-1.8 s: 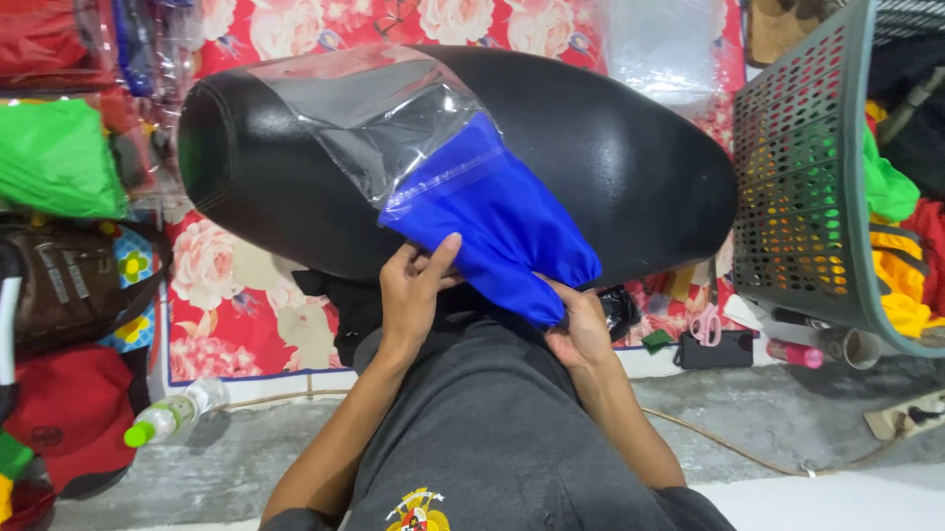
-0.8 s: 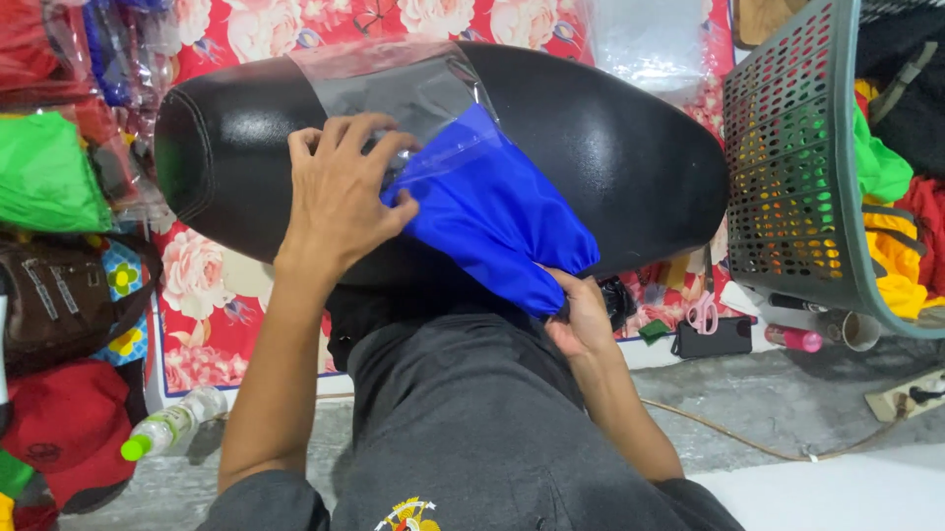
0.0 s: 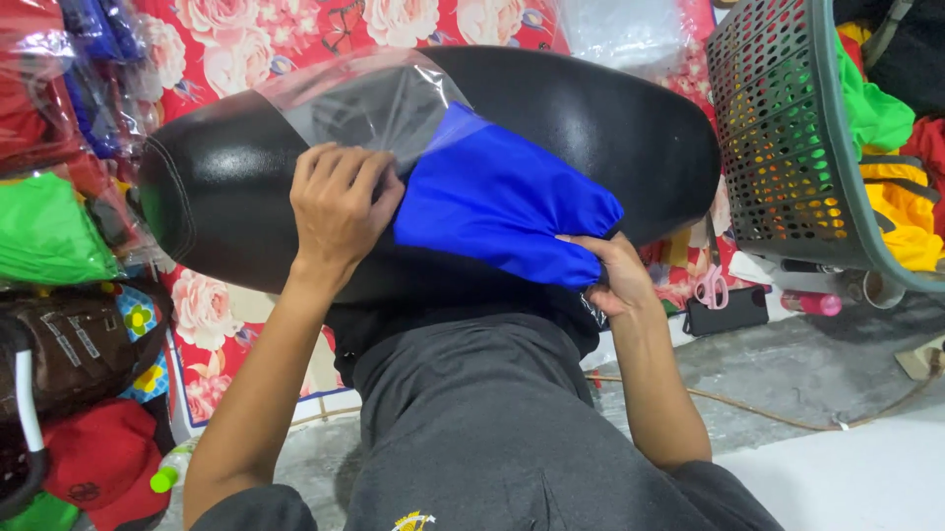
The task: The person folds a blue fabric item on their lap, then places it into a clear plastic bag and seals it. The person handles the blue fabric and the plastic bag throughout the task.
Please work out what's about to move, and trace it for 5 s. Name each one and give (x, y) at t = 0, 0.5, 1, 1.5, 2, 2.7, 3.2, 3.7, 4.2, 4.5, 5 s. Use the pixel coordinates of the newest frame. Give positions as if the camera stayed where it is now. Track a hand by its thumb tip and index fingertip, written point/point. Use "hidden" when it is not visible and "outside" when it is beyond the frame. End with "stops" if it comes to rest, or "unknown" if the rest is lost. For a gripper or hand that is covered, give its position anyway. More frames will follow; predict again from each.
blue fabric item: (499, 199) (583, 223) (679, 231) (562, 190) (562, 204) (696, 195) (619, 209) (614, 218) (581, 206) (584, 202) (579, 198)
clear plastic bag: (369, 111) (399, 131) (448, 122) (399, 109) (399, 109) (436, 122) (445, 110) (465, 115) (450, 104) (462, 98) (468, 97)
left hand: (386, 164)/(390, 155) (469, 226)/(477, 209) (524, 255)/(495, 203) (491, 189)/(500, 164) (448, 167)/(472, 151) (490, 193)/(494, 191) (496, 184)/(506, 171) (512, 163)/(545, 142) (510, 142)/(518, 131) (524, 135)/(533, 127) (529, 129)/(538, 111)
right hand: (563, 238)/(571, 215) (647, 243)/(665, 206) (731, 265)/(762, 229) (623, 224)/(640, 182) (696, 232)/(655, 206) (772, 268)/(779, 247) (716, 253)/(725, 240) (689, 255)/(698, 248) (652, 246)/(660, 242) (650, 245)/(659, 241) (636, 242)/(643, 237)

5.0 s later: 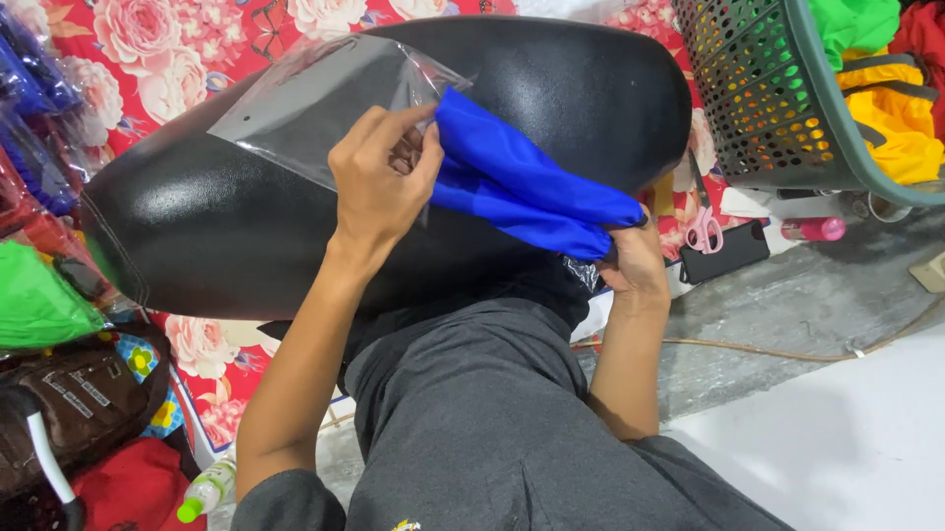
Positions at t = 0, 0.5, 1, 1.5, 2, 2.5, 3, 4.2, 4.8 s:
blue fabric item: (524, 177) (520, 193) (499, 178) (487, 177) (461, 114) (467, 93) (460, 100) (432, 133) (441, 179)
clear plastic bag: (343, 115) (342, 115) (348, 127) (315, 134) (319, 97) (351, 60) (371, 57) (321, 125) (338, 171)
left hand: (431, 127)/(433, 108) (431, 117)/(438, 109) (464, 148)/(475, 136) (485, 128)/(492, 124) (490, 142)/(508, 122) (466, 150)/(453, 116) (401, 187)/(393, 177) (404, 221)/(401, 224) (417, 257)/(409, 262)
right hand: (592, 211)/(598, 204) (586, 217)/(590, 221) (565, 227)/(571, 201) (548, 215)/(546, 193) (535, 208)/(542, 181) (526, 187)/(535, 165) (516, 185)/(537, 164) (502, 200)/(499, 192) (507, 236)/(501, 223)

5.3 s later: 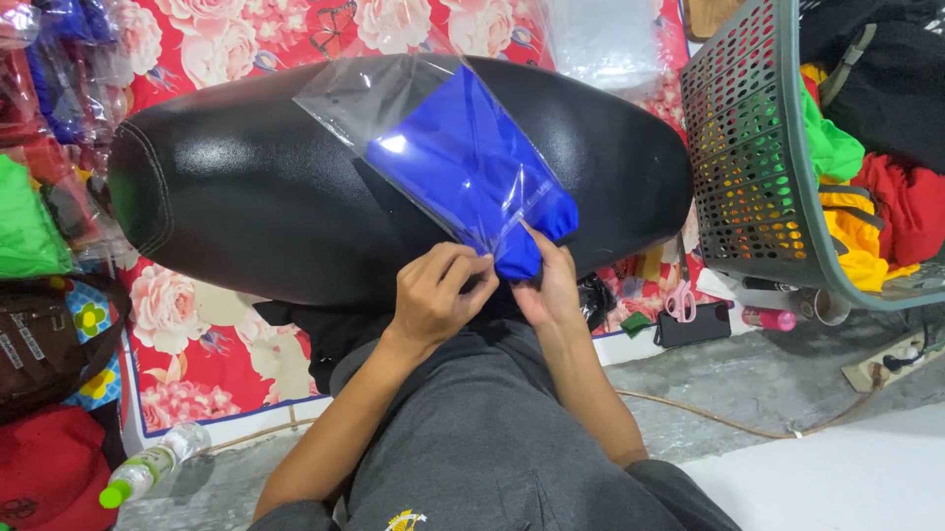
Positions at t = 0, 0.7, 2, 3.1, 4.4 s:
blue fabric item: (475, 170) (441, 192) (482, 173) (489, 192) (495, 181)
clear plastic bag: (436, 148) (411, 175) (459, 163) (465, 172) (476, 168)
left hand: (485, 249)/(482, 262) (412, 200)/(408, 207) (465, 212)/(453, 188) (407, 174)/(420, 187) (497, 204)/(458, 187)
right hand: (520, 221)/(529, 225) (502, 248)/(499, 241) (568, 211)/(534, 214) (535, 263)/(538, 239) (529, 242)/(544, 217)

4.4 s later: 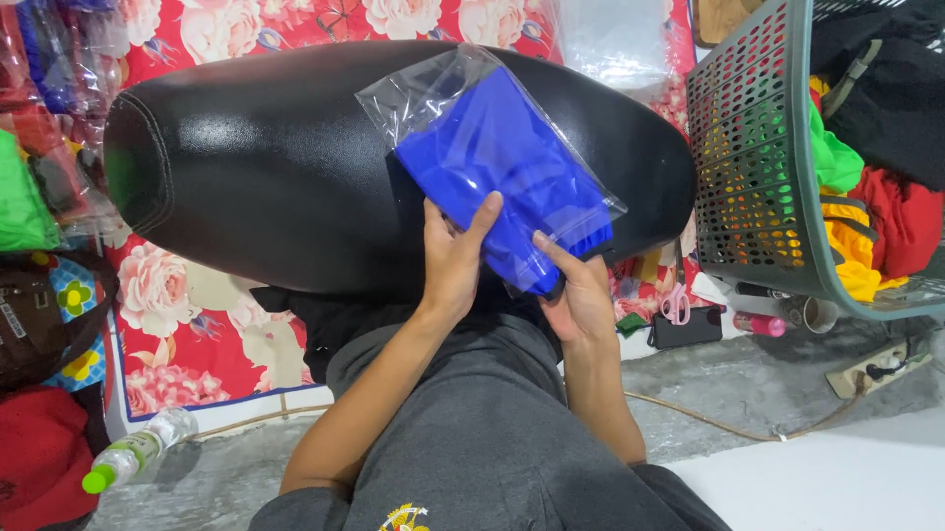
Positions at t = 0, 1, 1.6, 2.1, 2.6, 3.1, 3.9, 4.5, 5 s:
blue fabric item: (505, 177) (511, 200) (549, 177) (569, 185) (596, 168) (562, 177) (544, 178) stops
clear plastic bag: (487, 162) (496, 185) (530, 164) (554, 177) (586, 163) (553, 173) (533, 170) stops
left hand: (508, 200)/(467, 181) (480, 215)/(473, 273) (496, 17)/(500, 50) (505, 114)/(536, 108) (495, 171)/(518, 133) (484, 196)/(471, 131) (497, 199)/(495, 180) (446, 161)/(468, 179) (544, 203)/(523, 184)
right hand: (536, 239)/(551, 216) (549, 262)/(558, 241) (594, 253)/(592, 233) (618, 256)/(638, 226) (652, 257)/(660, 228) (615, 246)/(621, 218) (603, 239)/(607, 230) (602, 236)/(596, 239) (593, 232)/(590, 231)

